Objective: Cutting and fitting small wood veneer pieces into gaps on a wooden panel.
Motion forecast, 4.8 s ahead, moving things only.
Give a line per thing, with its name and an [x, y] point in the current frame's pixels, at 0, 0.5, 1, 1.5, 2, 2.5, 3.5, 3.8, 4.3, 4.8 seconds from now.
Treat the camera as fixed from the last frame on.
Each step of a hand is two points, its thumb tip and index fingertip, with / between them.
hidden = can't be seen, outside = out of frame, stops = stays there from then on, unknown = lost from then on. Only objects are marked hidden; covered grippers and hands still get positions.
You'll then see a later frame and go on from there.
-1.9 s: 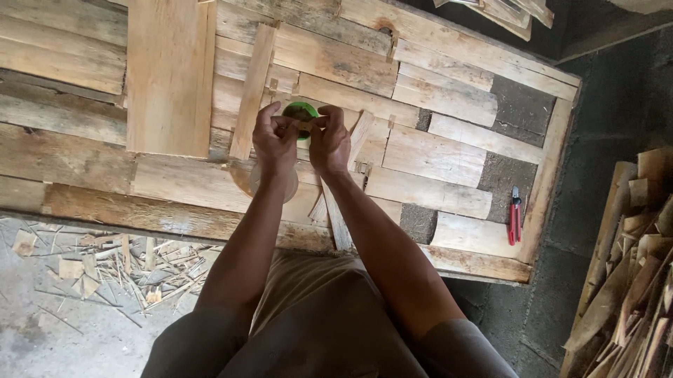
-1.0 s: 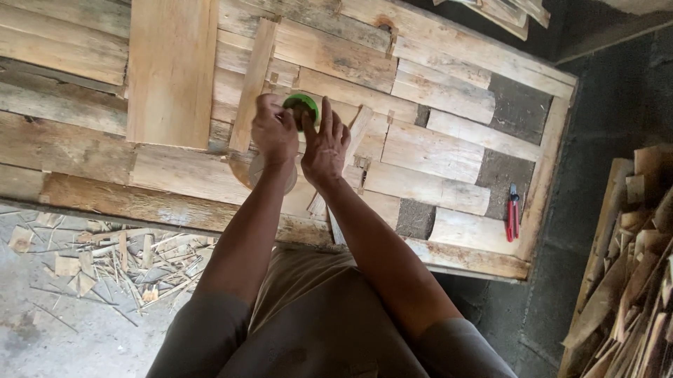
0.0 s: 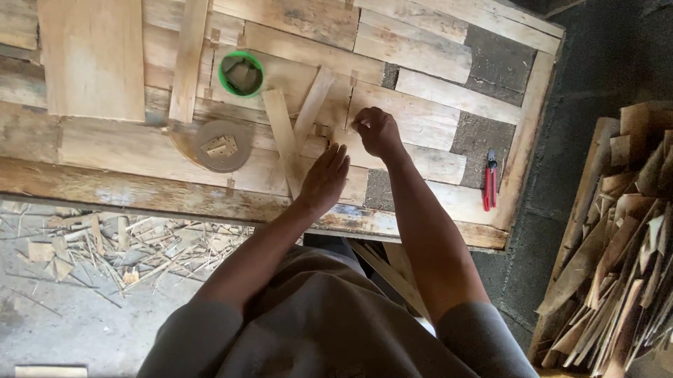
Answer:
small brown paper tape strip: [355, 125] [344, 130] [343, 132] [344, 133] [342, 130] [342, 130] [343, 133] [343, 130] [344, 135] [345, 127]
left hand: [347, 180]/[346, 156] [357, 179]/[344, 154] [361, 175]/[347, 161] [362, 175]/[347, 160] [362, 176]/[346, 157] [363, 177]/[346, 150] [363, 175]/[345, 152] [364, 170]/[349, 147] [363, 171]/[351, 153] [361, 171]/[352, 138]
right hand: [354, 122]/[356, 122] [352, 123]/[352, 123] [349, 124]/[352, 124] [350, 125]/[356, 119] [342, 124]/[360, 117] [342, 122]/[361, 119] [348, 121]/[362, 116] [348, 124]/[362, 106] [347, 133]/[362, 115] [346, 118]/[360, 115]

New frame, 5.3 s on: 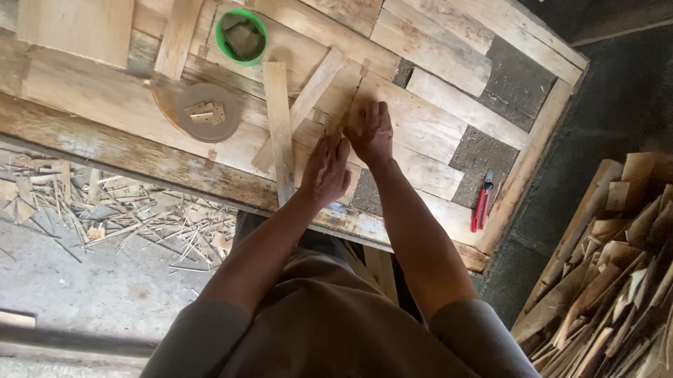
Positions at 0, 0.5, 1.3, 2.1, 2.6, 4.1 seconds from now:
small brown paper tape strip: hidden hidden hidden [206, 115] [222, 89] [231, 34]
left hand: [349, 172]/[343, 136] [246, 139]/[246, 129] [186, 115]/[179, 111] [194, 123]/[190, 113] [214, 85]/[209, 78] [235, 26]/[207, 18]
right hand: [345, 126]/[362, 110] [340, 134]/[349, 116] [301, 165]/[315, 141] [226, 108]/[227, 111] [228, 89]/[234, 85] [236, 29]/[247, 13]

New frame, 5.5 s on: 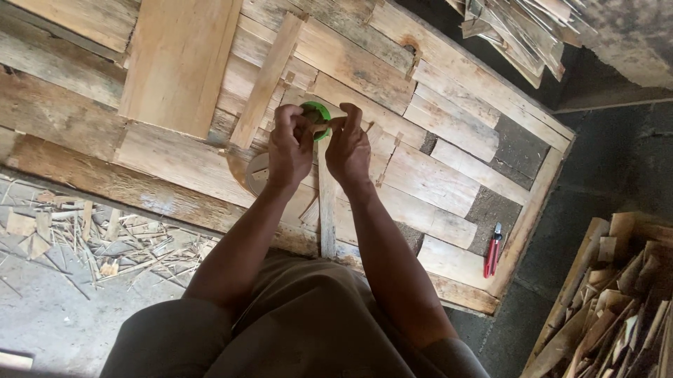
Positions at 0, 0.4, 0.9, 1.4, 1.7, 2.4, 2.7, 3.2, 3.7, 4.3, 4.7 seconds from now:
small brown paper tape strip: [320, 127] [311, 123] [312, 123] [370, 133] [422, 121] [425, 102] [419, 110] [411, 119] [414, 119] [414, 116] [412, 112]
left hand: [308, 126]/[299, 109] [301, 120]/[292, 103] [304, 123]/[292, 110] [370, 131]/[355, 118] [399, 131]/[396, 121] [413, 126]/[419, 99] [410, 123]/[416, 99] [409, 124]/[412, 108] [396, 124]/[415, 119] stops
right hand: [336, 125]/[341, 109] [331, 153]/[311, 117] [333, 137]/[328, 118] [379, 132]/[374, 134] [431, 119]/[428, 119] [432, 100]/[433, 98] [424, 104]/[432, 97] [417, 117]/[417, 113] [412, 117]/[417, 113] [414, 114]/[427, 107] [411, 111]/[431, 107]

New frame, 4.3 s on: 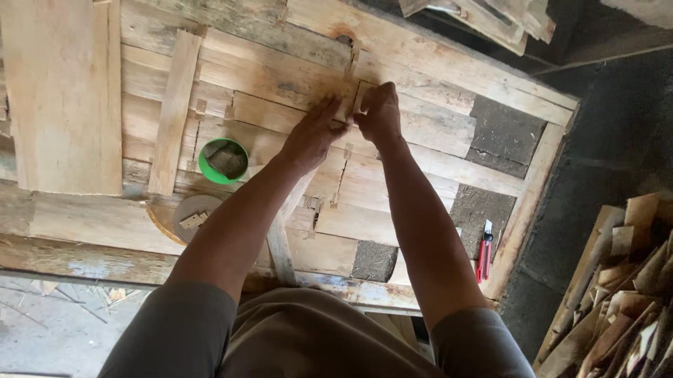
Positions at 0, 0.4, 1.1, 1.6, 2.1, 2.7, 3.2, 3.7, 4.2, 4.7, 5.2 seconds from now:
left hand: [327, 137]/[352, 124] [327, 135]/[351, 123] [326, 132]/[340, 103] [326, 131]/[339, 104] [328, 132]/[341, 102] [325, 130]/[341, 108] [327, 134]/[337, 112] [326, 149]/[328, 132] [201, 270]/[200, 265] [147, 263]/[146, 262] [136, 274]/[133, 270]
right hand: [352, 118]/[365, 109] [349, 114]/[372, 107] [348, 118]/[366, 109] [343, 132]/[362, 106] [357, 110]/[369, 107] [344, 141]/[365, 109] [389, 156]/[388, 150] [335, 266]/[339, 262] [282, 234]/[280, 229] [203, 219]/[182, 209] [192, 213]/[162, 202]

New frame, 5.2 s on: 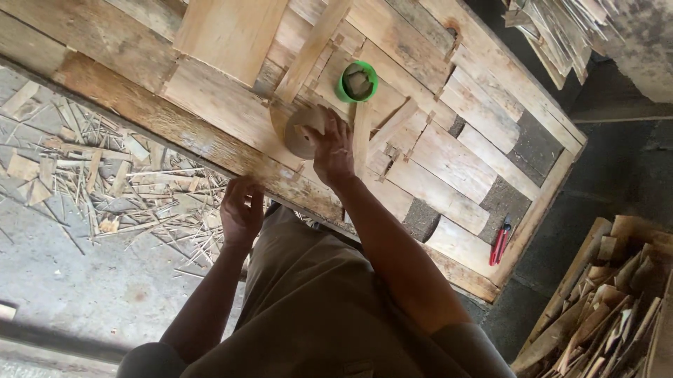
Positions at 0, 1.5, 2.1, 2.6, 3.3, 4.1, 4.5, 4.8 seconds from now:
small brown paper tape strip: [304, 131] [360, 91] [360, 92] [366, 92] [361, 87] [417, 110] [481, 122] [478, 119]
left hand: [260, 186]/[257, 182] [351, 85]/[347, 60] [359, 86]/[333, 71] [361, 88]/[357, 61] [351, 83]/[351, 60] [417, 104]/[412, 87] [453, 126]/[460, 105] [454, 131]/[461, 101]
right hand: [320, 145]/[301, 129] [370, 97]/[380, 89] [369, 91]/[388, 90] [384, 93]/[392, 81] [362, 129]/[357, 86] [425, 114]/[424, 114] [489, 122]/[492, 120] [483, 120]/[484, 118]

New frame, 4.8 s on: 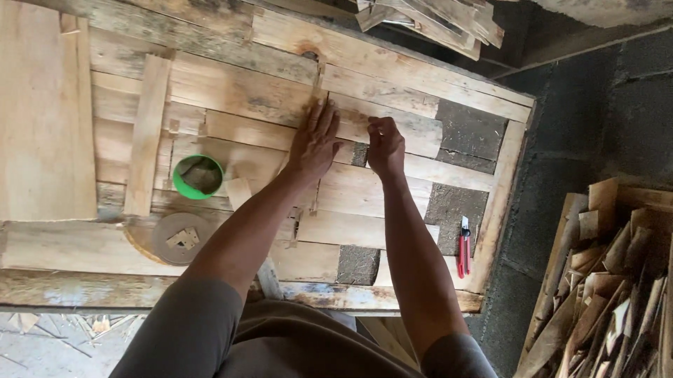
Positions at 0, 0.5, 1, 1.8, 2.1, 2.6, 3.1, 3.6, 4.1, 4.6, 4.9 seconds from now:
small brown paper tape strip: [367, 125] [372, 116] [338, 81] [334, 83] [333, 84] [337, 73] stops
right hand: [373, 125]/[373, 122] [375, 114]/[375, 114] [339, 83]/[342, 77] [335, 80]/[336, 80] [334, 83]/[337, 83] [334, 86]/[354, 76] [332, 79]/[354, 72] [329, 92]/[351, 79] [332, 86]/[347, 61] [332, 87]/[351, 71] [336, 76]/[351, 69]

